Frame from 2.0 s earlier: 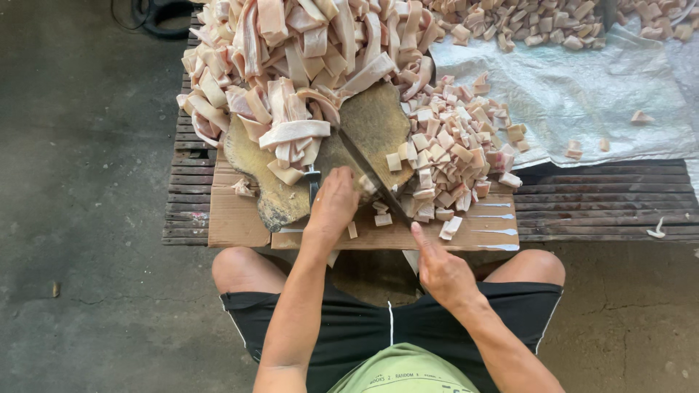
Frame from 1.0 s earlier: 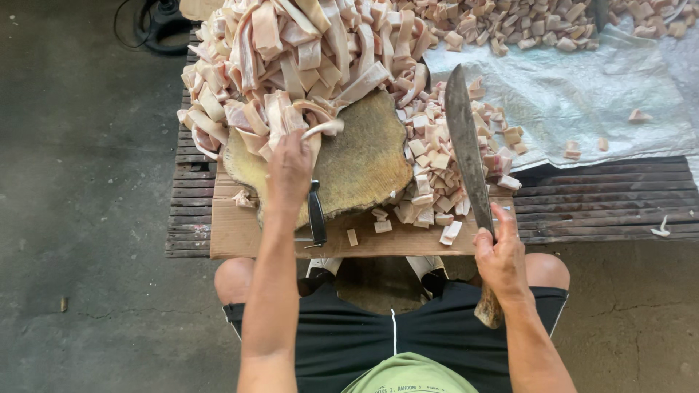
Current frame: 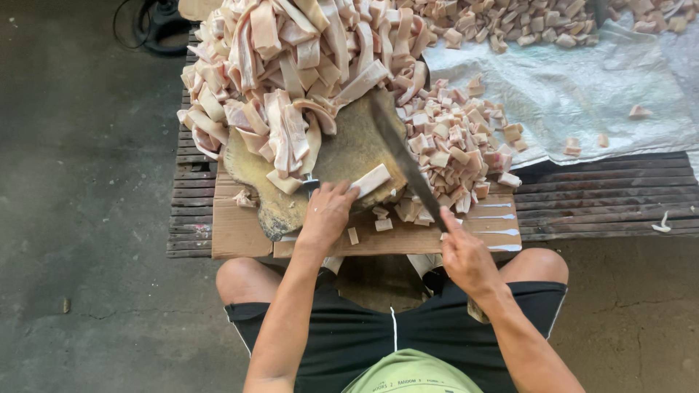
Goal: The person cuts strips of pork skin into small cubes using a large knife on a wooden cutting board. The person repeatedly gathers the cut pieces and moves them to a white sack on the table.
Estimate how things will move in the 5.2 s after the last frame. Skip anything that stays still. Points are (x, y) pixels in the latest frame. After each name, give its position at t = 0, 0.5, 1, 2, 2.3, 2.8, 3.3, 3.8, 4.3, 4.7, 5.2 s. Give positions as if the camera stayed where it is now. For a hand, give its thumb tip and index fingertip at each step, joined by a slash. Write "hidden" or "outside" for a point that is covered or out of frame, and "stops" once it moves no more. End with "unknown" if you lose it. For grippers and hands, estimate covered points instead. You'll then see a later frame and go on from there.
large machete-like knife: (426, 199) (419, 201) (406, 206) (391, 211) (426, 173) (408, 212) (462, 178) (462, 174) (469, 179) (516, 183) (434, 198)
wide pale pork skin strip: (276, 127) (276, 127) (276, 127) (276, 127) (276, 127) (268, 121) (267, 127) (272, 130) (364, 98) (448, 135) (377, 167)
left hand: (342, 202)/(357, 189) (344, 204)/(355, 190) (341, 211)/(347, 207) (347, 203)/(353, 200) (338, 198)/(345, 192) (303, 167)/(280, 142) (270, 157)/(263, 149) (264, 149)/(269, 150) (341, 162)/(324, 126) (420, 176)/(413, 144) (341, 203)/(344, 181)
right hand: (444, 237)/(444, 205) (438, 242)/(437, 209) (428, 244)/(424, 210) (417, 254)/(411, 221) (442, 247)/(452, 219) (431, 264)/(435, 230) (468, 230)/(477, 197) (474, 210)/(477, 183) (475, 217)/(483, 185) (514, 224)/(525, 194) (448, 238)/(452, 208)

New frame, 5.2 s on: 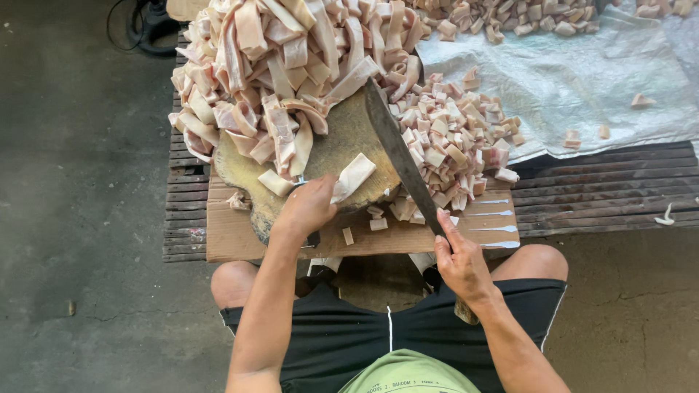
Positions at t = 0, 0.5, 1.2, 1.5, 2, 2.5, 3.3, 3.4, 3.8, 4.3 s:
large machete-like knife: (424, 199) (390, 200) (412, 194) (402, 184) (408, 180) (426, 167) (405, 188) (435, 165) (393, 199) (390, 210)
left hand: (331, 205)/(333, 182) (321, 198)/(332, 184) (333, 192)/(339, 168) (340, 197)/(343, 169) (349, 196)/(348, 167) (341, 203)/(337, 187) (344, 196)/(342, 183) (347, 197)/(345, 182) stops
right hand: (439, 238)/(442, 208) (419, 235)/(412, 204) (432, 235)/(435, 200) (421, 236)/(426, 208) (423, 239)/(430, 210) (431, 238)/(443, 212) (429, 236)/(430, 205) (447, 235)/(459, 206) (418, 242)/(417, 211) (415, 247)/(408, 217)

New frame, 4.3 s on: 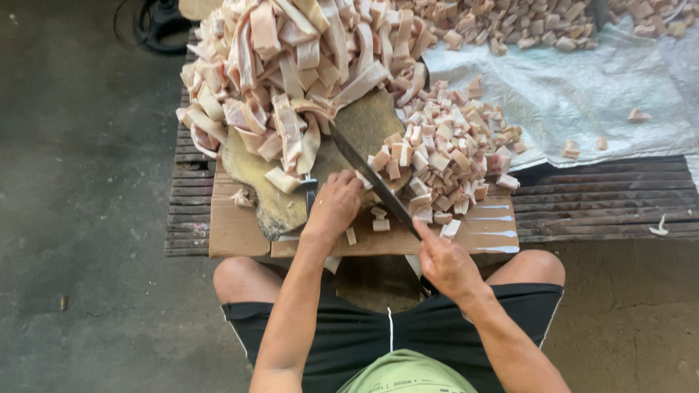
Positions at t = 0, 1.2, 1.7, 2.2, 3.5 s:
large machete-like knife: (400, 212) (470, 186) (460, 192) (439, 203) (409, 204)
curved pinkish pork skin strip: (310, 144) (310, 139) (325, 136) (360, 177) (372, 185)
left hand: (357, 196)/(359, 186) (305, 162)/(295, 143) (321, 129)/(324, 128) (347, 193)/(331, 182) (357, 206)/(346, 191)
right hand: (423, 249)/(417, 219) (477, 228)/(484, 199) (467, 233)/(477, 202) (449, 241)/(455, 213) (430, 245)/(427, 211)

